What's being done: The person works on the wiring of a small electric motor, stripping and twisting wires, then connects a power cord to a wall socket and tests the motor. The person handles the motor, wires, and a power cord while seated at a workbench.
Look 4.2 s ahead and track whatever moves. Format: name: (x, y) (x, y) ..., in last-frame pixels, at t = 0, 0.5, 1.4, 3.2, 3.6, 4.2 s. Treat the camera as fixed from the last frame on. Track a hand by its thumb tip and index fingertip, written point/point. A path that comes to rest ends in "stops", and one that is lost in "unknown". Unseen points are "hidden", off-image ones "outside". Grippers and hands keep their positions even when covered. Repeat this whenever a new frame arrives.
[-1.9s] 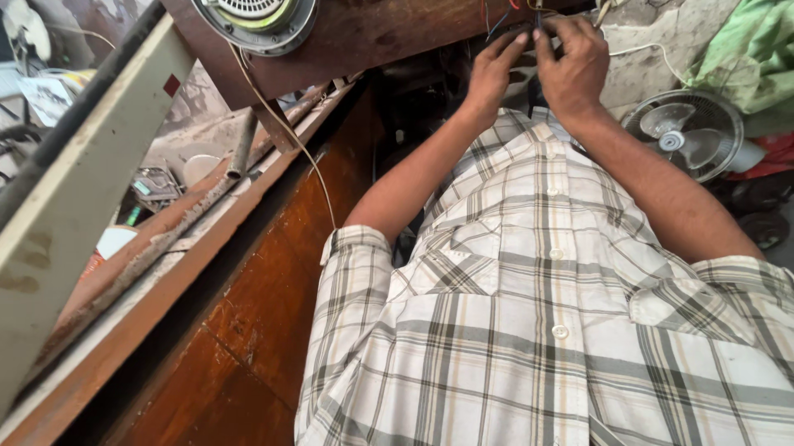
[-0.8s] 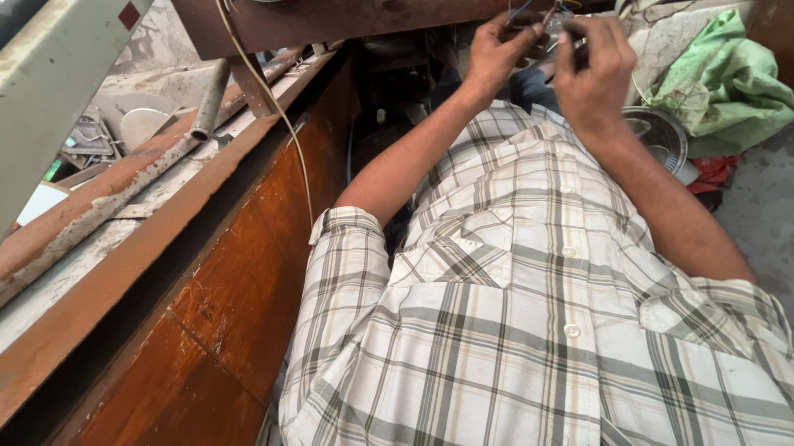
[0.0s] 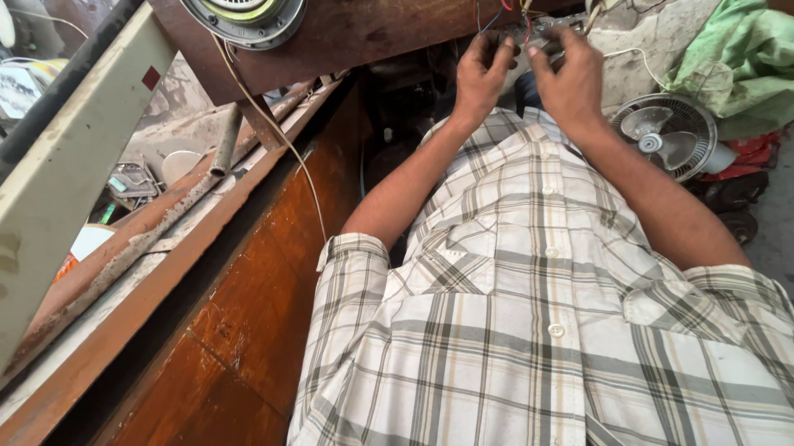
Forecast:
left hand: (510, 40)/(510, 42) (500, 40)/(501, 29) (514, 34)/(502, 11) (531, 24)/(525, 18) (526, 24)/(512, 11) (533, 26)/(513, 8)
right hand: (534, 48)/(540, 36) (499, 30)/(502, 19) (522, 12)/(520, 7) (536, 18)/(535, 20) (545, 8)/(552, 6) (520, 20)/(527, 14)

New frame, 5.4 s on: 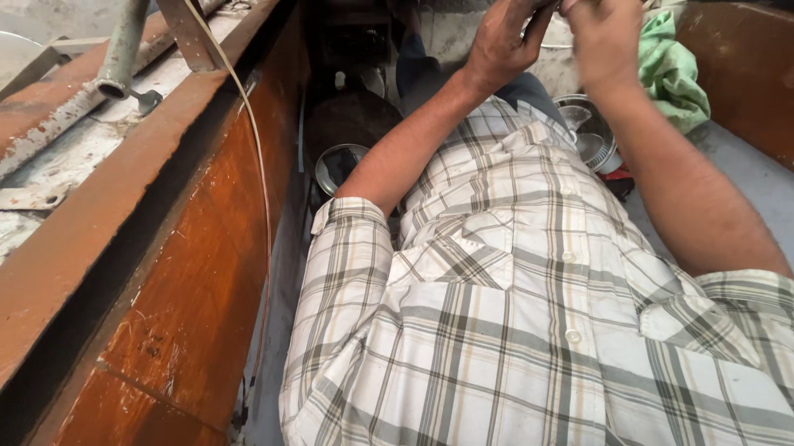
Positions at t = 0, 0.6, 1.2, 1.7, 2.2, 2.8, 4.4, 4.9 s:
left hand: (548, 8)/outside (545, 9)/outside (553, 40)/(562, 7) (564, 3)/outside (562, 4)/outside (576, 12)/outside outside outside
right hand: outside/(578, 5) (584, 30)/(596, 12) outside/(580, 5) (585, 19)/(583, 10) (584, 9)/(588, 2) (604, 16)/outside unknown

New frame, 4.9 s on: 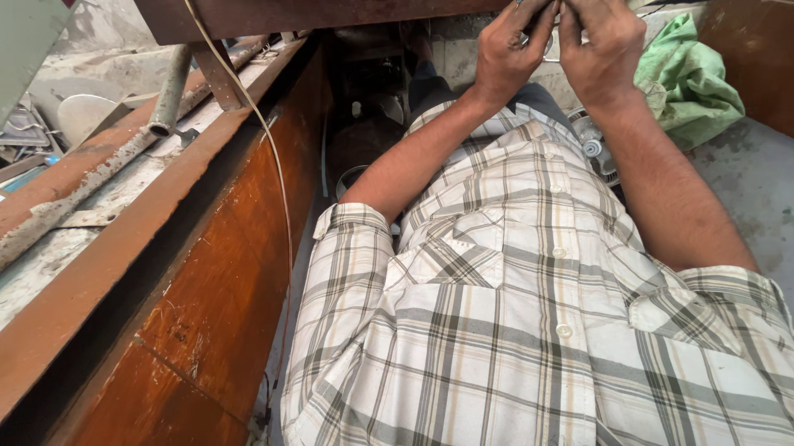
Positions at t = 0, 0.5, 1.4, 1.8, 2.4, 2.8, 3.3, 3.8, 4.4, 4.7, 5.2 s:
bunch of colored motor wires: hidden hidden outside outside outside outside outside (667, 13) outside outside outside
white power cord with plug: hidden hidden hidden hidden (621, 24) (606, 17) outside outside (673, 23) (640, 29) (603, 24)
left hand: (554, 13)/outside (557, 19)/(551, 18) (553, 16)/outside (543, 19)/outside (410, 163)/(393, 169) (527, 210)/(507, 208) (584, 83)/(559, 73) (636, 63)/(629, 53) (604, 58)/(571, 32) (603, 31)/(592, 19) (583, 48)/(596, 51)
right hand: (574, 13)/outside (575, 10)/(564, 4) (561, 2)/(571, 3) outside/(557, 10) (622, 100)/(629, 80) (615, 52)/(633, 22) outside (793, 24)/(789, 19) (702, 54)/(699, 49) (665, 65)/(665, 59) (590, 90)/(588, 79)

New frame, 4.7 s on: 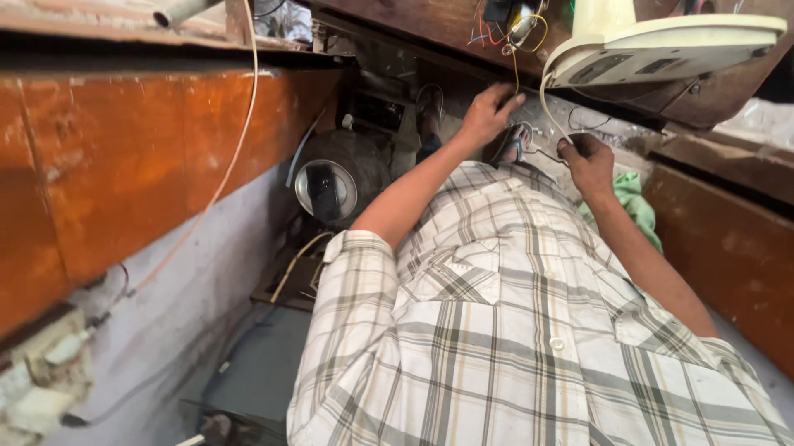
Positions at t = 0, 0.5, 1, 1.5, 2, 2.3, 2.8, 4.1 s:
bunch of colored motor wires: (511, 50) (488, 39) (486, 30) (496, 37) (495, 32) (498, 37) (502, 50) (484, 19)
white power cord with plug: (548, 111) (511, 69) (503, 85) (518, 86) (519, 63) (523, 67) (536, 57) (436, 59)
left hand: (521, 100)/(516, 93) (500, 94)/(510, 104) (483, 36)/(479, 7) outside (494, 136)/(520, 105) (507, 132)/(513, 114) (479, 94)/(486, 92) (430, 28)/(438, 26)
right hand: (562, 144)/(564, 143) (497, 124)/(498, 117) (509, 131)/(511, 128) (517, 129)/(517, 125) (516, 123)/(519, 116) (521, 124)/(526, 116) (499, 87)/(503, 84) (462, 44)/(469, 25)

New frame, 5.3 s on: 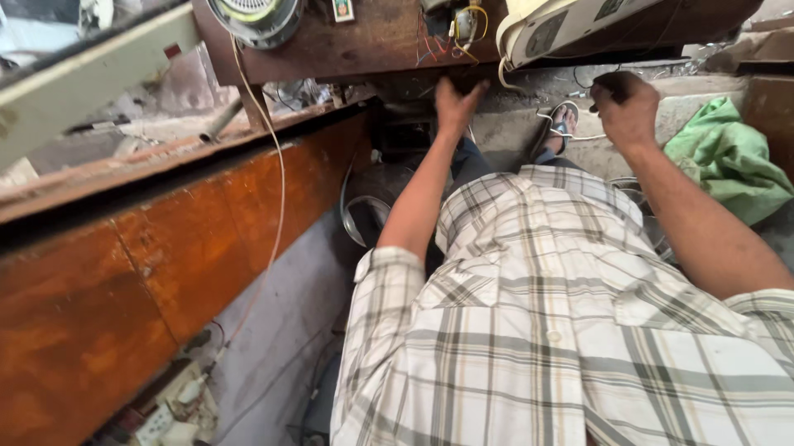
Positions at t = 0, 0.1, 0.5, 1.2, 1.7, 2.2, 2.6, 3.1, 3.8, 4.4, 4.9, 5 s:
bunch of colored motor wires: (452, 47) (452, 47) (481, 60) (486, 56) (498, 44) (457, 59) stops
white power cord with plug: (558, 129) (566, 135) (590, 136) (594, 132) (587, 125) (597, 118) (611, 132) (611, 132) (560, 134) (507, 226) (488, 216) (461, 224)
left hand: (477, 81)/(455, 72) (479, 73)/(466, 71) (489, 126)/(514, 118) (503, 65)/(529, 59) (507, 5)/(517, 21) outside (513, 158)/(510, 157) (509, 175)/(501, 172) (624, 210)/(621, 173) (470, 248)/(483, 258) (553, 242)/(544, 223) (474, 265)/(479, 247)
right hand: (602, 87)/(599, 85) (600, 98)/(598, 95) (653, 111)/(646, 108) (647, 109)/(643, 105) (647, 113)/(644, 110) (656, 98)/(654, 93) (686, 46)/(706, 34) outside (578, 189)/(572, 190) (628, 208)/(618, 197) (579, 210)/(579, 187) (600, 192)/(604, 173)

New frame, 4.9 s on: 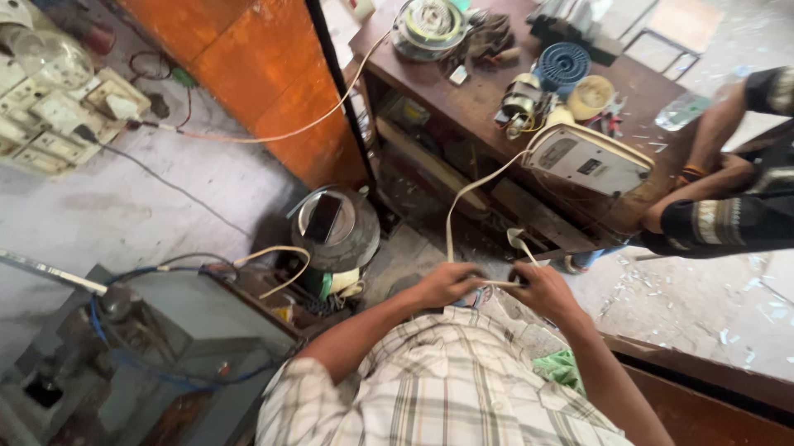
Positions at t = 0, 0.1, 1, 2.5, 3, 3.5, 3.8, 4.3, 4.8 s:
white power cord with plug: (452, 235) (431, 224) (476, 223) (327, 255) (290, 223) (260, 233) (247, 244) (264, 211) (261, 196)
left hand: (478, 279)/(480, 268) (414, 252)/(427, 247) (431, 298)/(435, 292) (296, 248)/(294, 230) (290, 258)/(280, 244) (297, 274)/(293, 261) (312, 285)/(307, 273) (320, 260)/(317, 252) (297, 260)/(293, 251)
right hand: (504, 285)/(515, 274) (525, 284)/(535, 278) (517, 199)/(507, 200) (243, 115)/(247, 135) (133, 69)/(146, 92) (83, 134)/(108, 139) (76, 174)/(103, 175) (138, 73)/(159, 100) (148, 64)/(167, 94)

